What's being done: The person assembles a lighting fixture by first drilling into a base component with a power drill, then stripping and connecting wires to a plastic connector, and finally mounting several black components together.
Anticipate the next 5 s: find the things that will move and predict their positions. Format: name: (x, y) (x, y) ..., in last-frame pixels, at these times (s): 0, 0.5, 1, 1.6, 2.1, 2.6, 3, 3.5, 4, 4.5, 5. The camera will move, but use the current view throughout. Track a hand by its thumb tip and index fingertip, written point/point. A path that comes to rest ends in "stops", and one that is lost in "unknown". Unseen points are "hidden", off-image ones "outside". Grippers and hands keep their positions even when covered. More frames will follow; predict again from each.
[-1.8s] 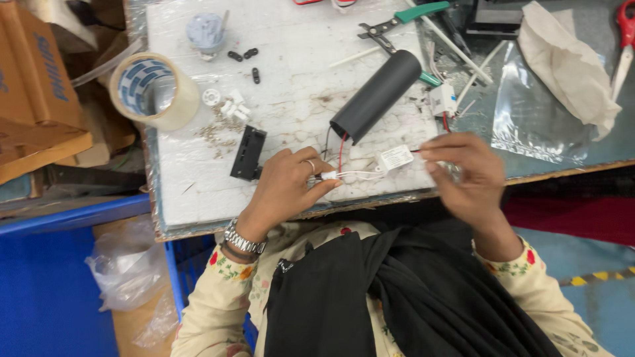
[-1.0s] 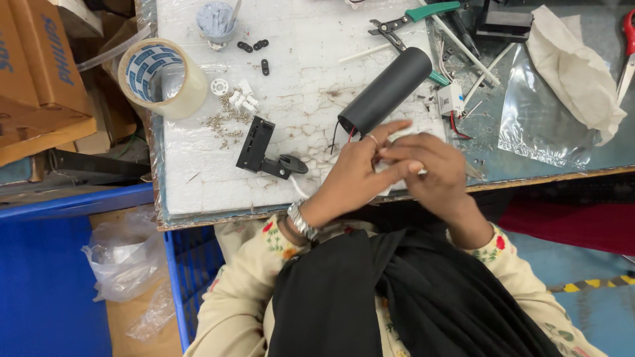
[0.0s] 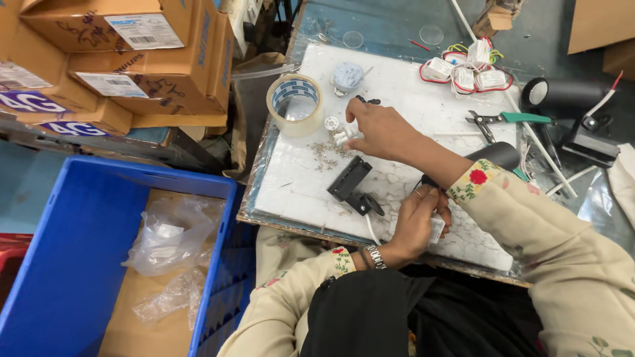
white LED driver with wires: (435, 229) (445, 232) (458, 235) (443, 243) (442, 252) hidden hidden hidden hidden hidden hidden
small white wire connector: (342, 138) (534, 137) (485, 231) (494, 230) (502, 228) (492, 237) (495, 242) (499, 241) (490, 242) (488, 238) (479, 239)
left hand: (432, 191)/(443, 207) (458, 208)/(469, 205) (459, 195)/(470, 196) (462, 202)/(467, 204) (464, 225)/(464, 224) (462, 234)/(454, 240) (474, 237)/(467, 241) (475, 242)/(472, 245) (470, 241)/(468, 242) (470, 240)/(467, 241) (463, 235)/(461, 239)
right hand: (348, 147)/(352, 119) (547, 130)/(551, 105) (492, 233)/(483, 225) (440, 250)/(431, 243) (495, 235)/(490, 213) (494, 243)/(493, 226) (495, 251)/(497, 232) (489, 247)/(522, 232) (482, 247)/(506, 234) (478, 245)/(498, 228) (485, 247)/(486, 232)

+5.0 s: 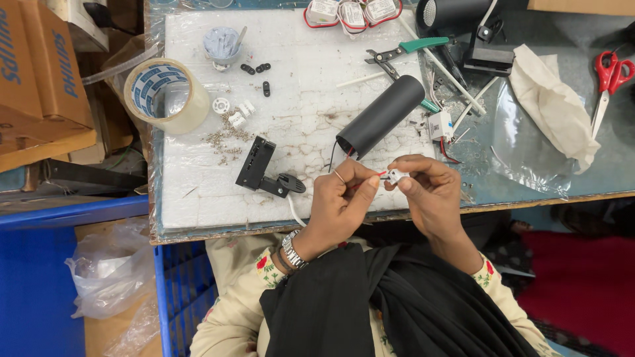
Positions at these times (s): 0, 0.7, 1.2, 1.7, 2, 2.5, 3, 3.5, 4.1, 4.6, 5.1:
black cylindrical lamp housing: (380, 116) (380, 116) (380, 116) (380, 116) (381, 102) (398, 94) (409, 97) (407, 100) (414, 115) (414, 113) (421, 112)
white LED driver with wires: hidden hidden hidden (293, 196) (297, 197) (296, 180) (300, 172) (300, 171) (301, 173) (307, 179) hidden
small white wire connector: (395, 177) (400, 176) (390, 175) (281, 143) (290, 143) (290, 124) (314, 119) (303, 118) (305, 117) (319, 123) (318, 156)
left hand: (375, 180)/(375, 183) (378, 187)/(379, 186) (377, 188)/(379, 186) (275, 167)/(274, 157) (270, 164)/(279, 158) (276, 143)/(281, 141) (310, 127)/(299, 124) (301, 126)/(289, 127) (310, 126)/(293, 127) (329, 145)/(306, 136) (325, 159)/(308, 156)
right hand: (402, 182)/(400, 167) (399, 184)/(413, 168) (388, 184)/(402, 177) (363, 155)/(358, 144) (337, 152)/(318, 151) (339, 139)/(337, 136) (349, 135)/(341, 126) (362, 152)/(335, 118) (349, 155)/(345, 141) (356, 140)/(354, 133) (357, 144)/(361, 137)

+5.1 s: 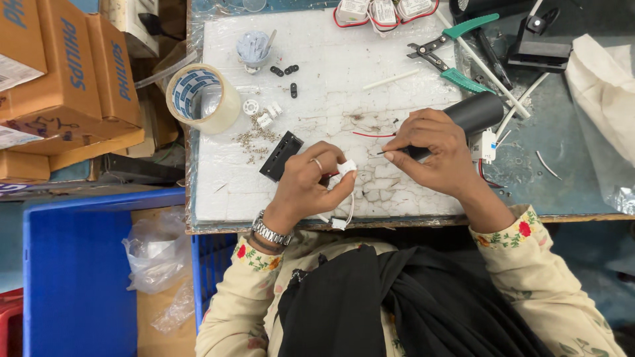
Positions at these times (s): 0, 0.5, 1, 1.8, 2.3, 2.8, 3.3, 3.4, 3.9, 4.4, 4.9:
black cylindrical lamp housing: (460, 122) (461, 121) (465, 118) (473, 117) (472, 116) (468, 117) (464, 115) (459, 117) (455, 130) (464, 122) (462, 119)
white LED driver with wires: hidden hidden hidden (352, 184) (354, 183) hidden hidden hidden (339, 189) (343, 184) (350, 184)
small white wire connector: (346, 169) (354, 171) (365, 168) (356, 160) (363, 158) (365, 156) (358, 159) (356, 159) (347, 152) (351, 150) (354, 154)
left hand: (353, 172)/(336, 169) (359, 174)/(343, 177) (359, 171)/(349, 173) (364, 172)/(359, 154) (370, 169)/(368, 149) (374, 164)/(369, 157) (365, 167)/(359, 158) (363, 167)/(356, 159) (350, 156)/(349, 151) (353, 154)/(353, 151) (365, 159)/(357, 151)
right hand: (388, 155)/(392, 149) (386, 155)/(391, 151) (391, 159)/(395, 151) (388, 161)/(393, 157) (387, 162)/(391, 158) (383, 160)/(388, 156) (383, 139)/(383, 131) (371, 138)/(367, 126) (376, 144)/(369, 137) (384, 151)/(386, 150) (377, 154)/(376, 149)

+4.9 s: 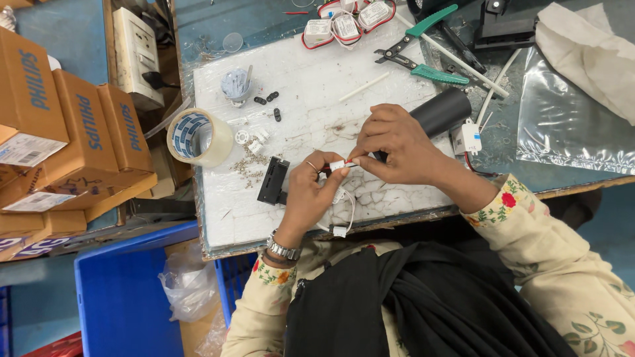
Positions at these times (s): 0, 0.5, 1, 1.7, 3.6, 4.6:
black cylindrical lamp housing: (431, 117) (431, 118) (424, 124) (417, 118) (362, 166) (367, 177)
black track adapter with round cap: (273, 181) (273, 181) (273, 181) (271, 180) hidden outside
white LED driver with wires: (338, 194) (330, 195) (320, 195) (312, 201) (380, 57) (372, 85)
small white wire connector: (337, 166) (340, 164) (328, 166) (319, 151) (345, 52) (402, 156)
left hand: (347, 169)/(340, 162) (352, 167)/(342, 159) (344, 185)/(319, 155) (259, 192)/(226, 172) unknown
right hand: (357, 163)/(355, 158) (355, 164)/(357, 162) (359, 164)/(351, 147) (404, 152)/(400, 95) (426, 1)/outside (350, 190)/(451, 66)

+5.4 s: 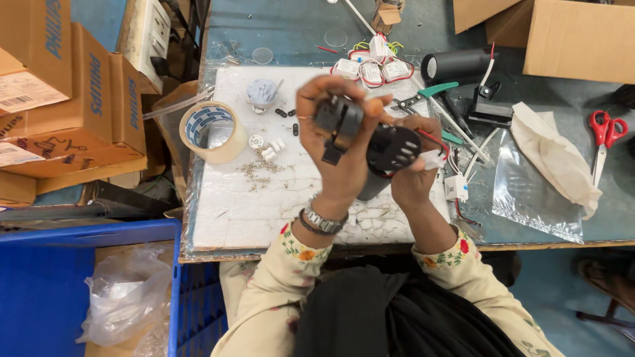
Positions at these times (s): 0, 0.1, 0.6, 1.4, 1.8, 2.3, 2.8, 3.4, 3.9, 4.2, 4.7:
black cylindrical lamp housing: (373, 181) (380, 180) (383, 185) (385, 183) (386, 186) (378, 187) (376, 182) (383, 182) (388, 186) (388, 184) (391, 181)
black track adapter with round cap: (352, 129) (352, 137) (349, 103) (365, 132) (374, 136) (382, 132) (376, 128) (339, 117) (368, 142) (343, 123) (342, 133)
small white wire connector: (433, 159) (441, 154) (427, 161) (444, 168) (446, 170) (434, 162) hidden hidden hidden hidden hidden
left hand: (373, 106)/(338, 84) (372, 111)/(347, 85) (368, 79)/(355, 54) (396, 115)/(366, 80) (413, 117)/(382, 86) (418, 118)/(391, 86) (408, 105)/(379, 87) (360, 92)/(357, 81) (396, 112)/(369, 98) (360, 94)/(347, 86) (368, 106)/(357, 91)
right hand: (421, 163)/(413, 127) (427, 149)/(413, 126) (391, 143)/(401, 112) (398, 155)/(423, 136) (410, 157)/(401, 127) (397, 163)/(404, 138) (414, 164)/(408, 129) (401, 159)/(397, 143) (410, 164)/(406, 145) (395, 197)/(395, 168) (393, 201)/(397, 167)

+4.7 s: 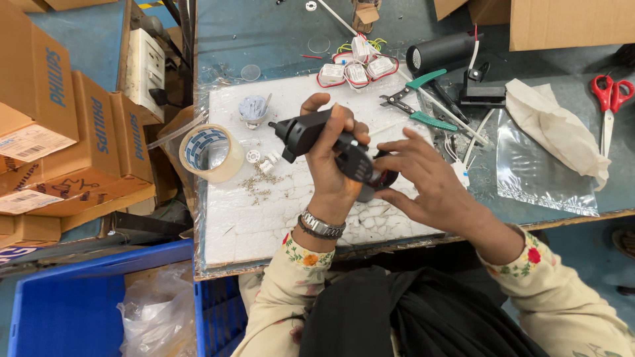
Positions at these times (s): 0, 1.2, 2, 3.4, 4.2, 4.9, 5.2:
black cylindrical lamp housing: (377, 178) (373, 176) (368, 175) (371, 190) (377, 208) (382, 225) (367, 215)
black track adapter with round cap: (317, 141) (310, 165) (319, 181) (328, 132) (326, 164) (363, 185) (340, 154)
left hand: (337, 112)/(327, 98) (335, 163)/(303, 114) (347, 157)/(333, 151) (351, 112)/(345, 111) (332, 143)/(342, 146) (395, 158)/(371, 141) (364, 132)/(351, 128)
right hand: (378, 199)/(376, 165) (376, 201)/(374, 178) (379, 205)/(365, 181) (381, 207)/(383, 167) (377, 236)/(387, 220) (399, 232)/(361, 242) (386, 233)/(362, 227)

